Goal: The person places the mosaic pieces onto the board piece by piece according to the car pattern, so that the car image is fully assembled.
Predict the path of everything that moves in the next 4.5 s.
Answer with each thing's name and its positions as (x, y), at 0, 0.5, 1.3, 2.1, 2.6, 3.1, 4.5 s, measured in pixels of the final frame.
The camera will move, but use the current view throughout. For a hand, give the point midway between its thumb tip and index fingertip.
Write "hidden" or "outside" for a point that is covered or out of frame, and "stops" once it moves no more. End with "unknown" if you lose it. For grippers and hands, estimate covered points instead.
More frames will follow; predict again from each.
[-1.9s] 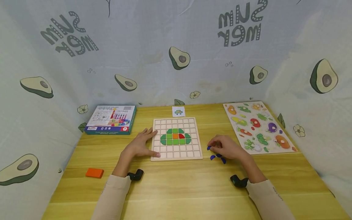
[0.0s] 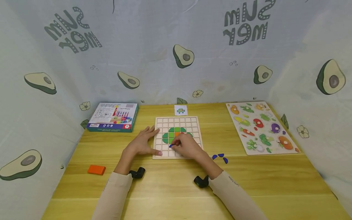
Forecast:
blue semicircle mosaic piece: (221, 155) (221, 155) (221, 155) (221, 155) (220, 152) (205, 145) (171, 148)
right hand: (178, 147) (178, 147) (210, 142) (229, 157) (227, 155) (212, 147) (178, 150)

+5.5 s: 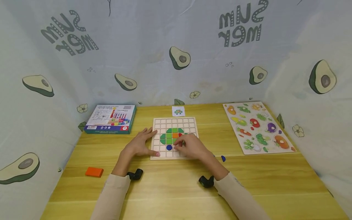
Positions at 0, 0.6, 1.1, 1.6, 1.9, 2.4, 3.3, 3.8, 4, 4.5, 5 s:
blue semicircle mosaic piece: (212, 157) (212, 157) (212, 158) (213, 158) (212, 158) (210, 152) (190, 142) (183, 145) stops
right hand: (180, 148) (206, 147) (219, 156) (221, 159) (220, 159) (218, 154) (198, 144) (190, 148) (189, 148) (189, 148) (199, 144)

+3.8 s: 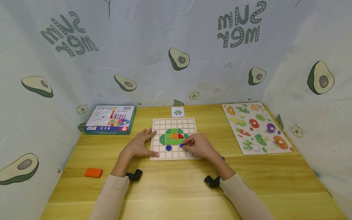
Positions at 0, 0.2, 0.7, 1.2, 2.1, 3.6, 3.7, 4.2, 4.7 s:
blue semicircle mosaic piece: (223, 158) (223, 158) (223, 158) (223, 158) (223, 158) (207, 146) (203, 144) (186, 147) (182, 149)
right hand: (189, 149) (188, 149) (188, 148) (198, 144) (227, 154) (213, 148) (210, 148) (193, 149) (188, 151)

